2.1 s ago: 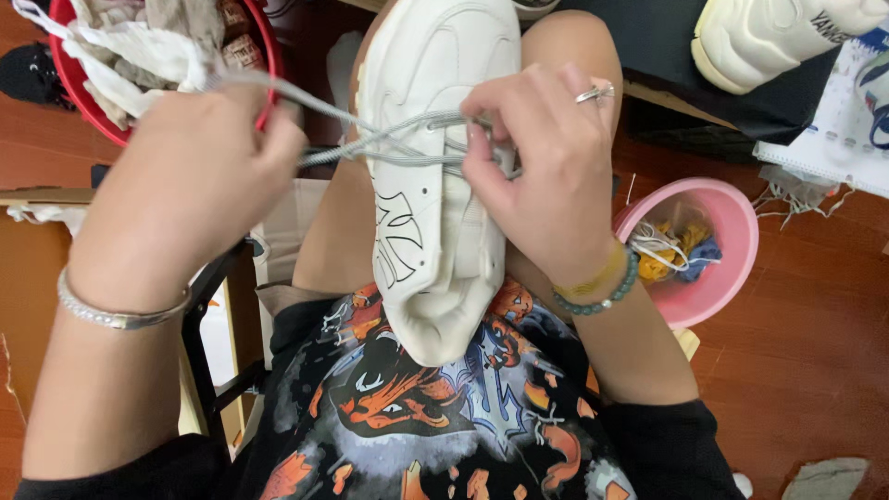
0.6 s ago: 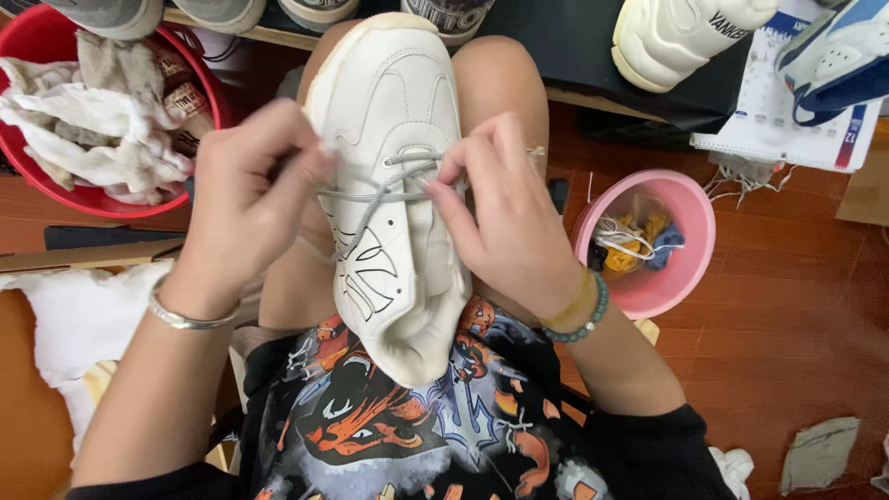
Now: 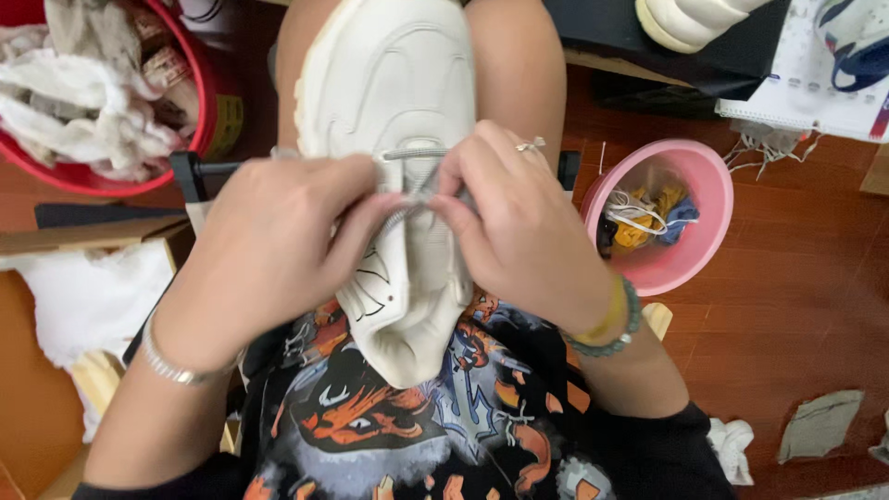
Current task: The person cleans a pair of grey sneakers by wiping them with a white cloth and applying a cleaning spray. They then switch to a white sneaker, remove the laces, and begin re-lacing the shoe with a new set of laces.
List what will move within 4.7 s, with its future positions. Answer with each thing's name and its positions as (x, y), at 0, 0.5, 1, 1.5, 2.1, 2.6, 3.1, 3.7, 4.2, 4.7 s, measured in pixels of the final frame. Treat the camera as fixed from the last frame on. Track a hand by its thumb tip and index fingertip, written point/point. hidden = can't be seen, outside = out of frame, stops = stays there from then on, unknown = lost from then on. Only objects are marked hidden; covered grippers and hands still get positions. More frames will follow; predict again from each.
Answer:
white sneaker with black logo: (393, 181) (390, 196) (416, 203) (412, 206) (405, 217) (405, 209) (400, 204) (404, 204) (395, 207) (394, 206)
grey striped shoelace: (414, 194) (408, 197) (484, 173) (517, 151) (579, 131) (573, 140) (588, 149) (403, 180) (433, 229) (429, 219)
left hand: (397, 195)/(356, 210) (325, 111)/(327, 63) (451, 216)/(461, 162) (424, 210)/(450, 153) (419, 206)/(439, 156) (410, 201)/(415, 155) (474, 222)/(461, 179) (386, 207)/(377, 154) (430, 294)/(417, 275) (420, 295)/(415, 254)
right hand: (436, 204)/(451, 187) (439, 197)/(461, 195) (536, 167)/(547, 160) (710, 77)/(706, 8) outside outside (823, 99)/(841, 35) outside/(576, 483) (486, 263)/(480, 221) (451, 243)/(450, 203)

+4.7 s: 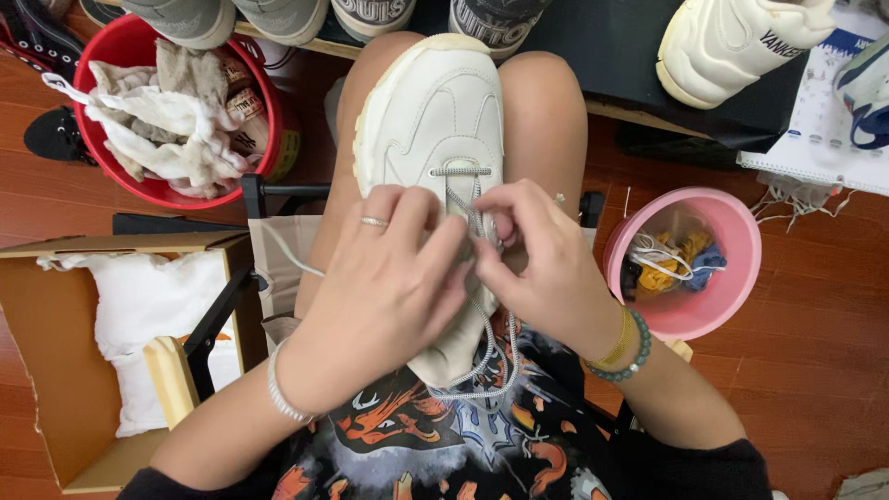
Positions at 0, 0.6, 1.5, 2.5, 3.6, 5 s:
grey striped shoelace: (465, 215) (461, 230) (451, 226) (446, 266) (476, 275) (447, 211)
left hand: (454, 280)/(453, 239) (430, 264)/(414, 194) (387, 304)/(404, 211) (409, 296)/(403, 247) (443, 462)/(475, 461) (417, 258)/(395, 205)
right hand: (482, 242)/(484, 205) (453, 280)/(452, 251) (451, 253)/(459, 238) (445, 488)/(470, 455) (872, 218)/(857, 237) (461, 204)/(467, 184)

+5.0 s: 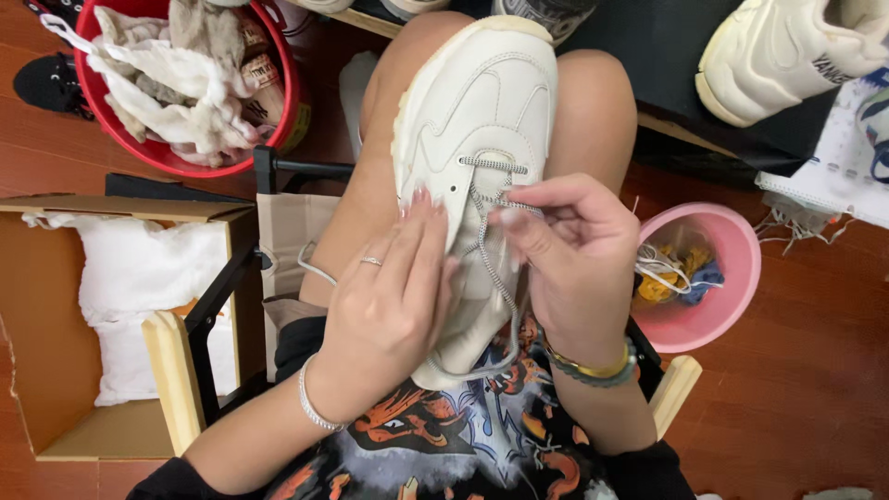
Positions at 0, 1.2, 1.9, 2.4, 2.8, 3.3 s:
grey striped shoelace: (489, 215) (480, 222) (486, 214) (483, 219) (487, 224) (501, 287)
left hand: (449, 261)/(434, 204) (435, 263)/(438, 210) (442, 262)/(442, 210) (432, 252)/(438, 213) (431, 249)/(437, 210) (434, 267)/(467, 214)
right hand: (507, 209)/(513, 188) (494, 206)/(491, 196) (495, 215)/(500, 206) (490, 209)/(487, 200) (485, 203)/(489, 204) (831, 252)/(782, 258)

